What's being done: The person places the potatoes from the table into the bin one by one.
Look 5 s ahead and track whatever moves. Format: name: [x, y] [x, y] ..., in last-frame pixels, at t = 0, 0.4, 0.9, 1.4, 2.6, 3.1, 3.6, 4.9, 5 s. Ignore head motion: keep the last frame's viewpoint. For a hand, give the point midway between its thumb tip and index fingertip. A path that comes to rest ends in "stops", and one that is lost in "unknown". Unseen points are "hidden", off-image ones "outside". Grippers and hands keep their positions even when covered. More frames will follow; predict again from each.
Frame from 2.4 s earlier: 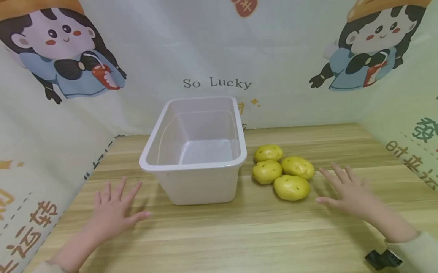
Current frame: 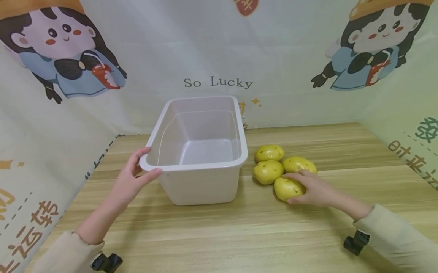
yellow potato: [291, 189] [291, 190] [293, 189] [296, 182] [293, 153] [289, 138] [283, 128] [237, 109] [235, 108]
right hand: [276, 185] [276, 187] [278, 186] [281, 179] [276, 149] [273, 136] [268, 127] [224, 111] [221, 110]

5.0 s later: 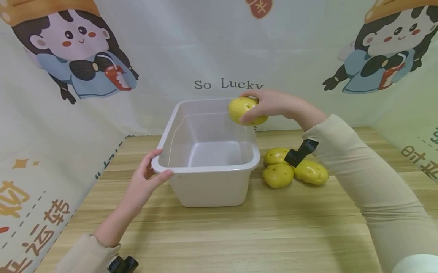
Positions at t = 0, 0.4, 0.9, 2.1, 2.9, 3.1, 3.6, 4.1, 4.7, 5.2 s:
yellow potato: [247, 111] [237, 108] [226, 112] [211, 121] [232, 148] stops
right hand: [233, 112] [224, 109] [212, 114] [197, 123] [200, 118] [202, 114] [227, 111] [249, 118] [272, 133] [283, 146]

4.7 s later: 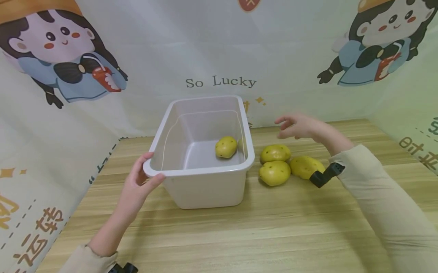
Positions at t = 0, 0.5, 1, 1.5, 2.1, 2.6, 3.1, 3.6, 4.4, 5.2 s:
long yellow potato: [307, 168] [307, 168] [307, 168] [307, 168] [305, 168] [306, 168] [308, 168] [310, 163] [312, 156] [306, 146]
right hand: [267, 130] [279, 143] [285, 151] [287, 158] [288, 163] [288, 164] [289, 162] [291, 157] [292, 150] [286, 139]

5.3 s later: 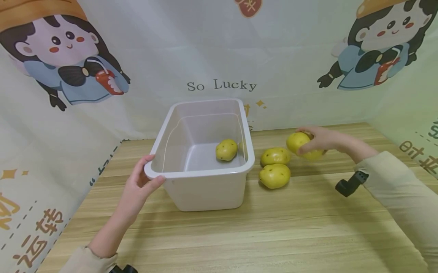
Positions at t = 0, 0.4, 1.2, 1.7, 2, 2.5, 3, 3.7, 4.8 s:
long yellow potato: [304, 146] [301, 139] [292, 129] [284, 124] [279, 121] [272, 117] [262, 114] [248, 114] [224, 116]
right hand: [285, 141] [282, 135] [273, 126] [266, 121] [260, 119] [254, 115] [246, 113] [232, 112] [210, 115]

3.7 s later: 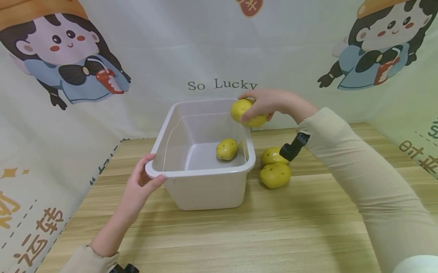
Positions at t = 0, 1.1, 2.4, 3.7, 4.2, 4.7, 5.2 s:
long yellow potato: [248, 113] [225, 115] [214, 124] [207, 164] stops
right hand: [233, 112] [210, 114] [199, 122] [230, 112] [258, 125] [260, 152] [261, 166]

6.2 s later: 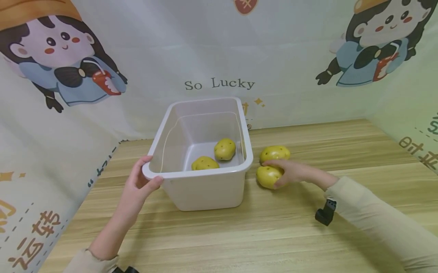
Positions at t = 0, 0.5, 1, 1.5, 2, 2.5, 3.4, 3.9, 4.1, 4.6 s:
yellow potato: [272, 177] [271, 177] [272, 176] [274, 172] [278, 166] [279, 162] [278, 152] [278, 144] [277, 141] [274, 134]
right hand: [260, 172] [260, 173] [261, 173] [263, 169] [265, 164] [266, 160] [265, 150] [264, 142] [264, 140] [261, 134]

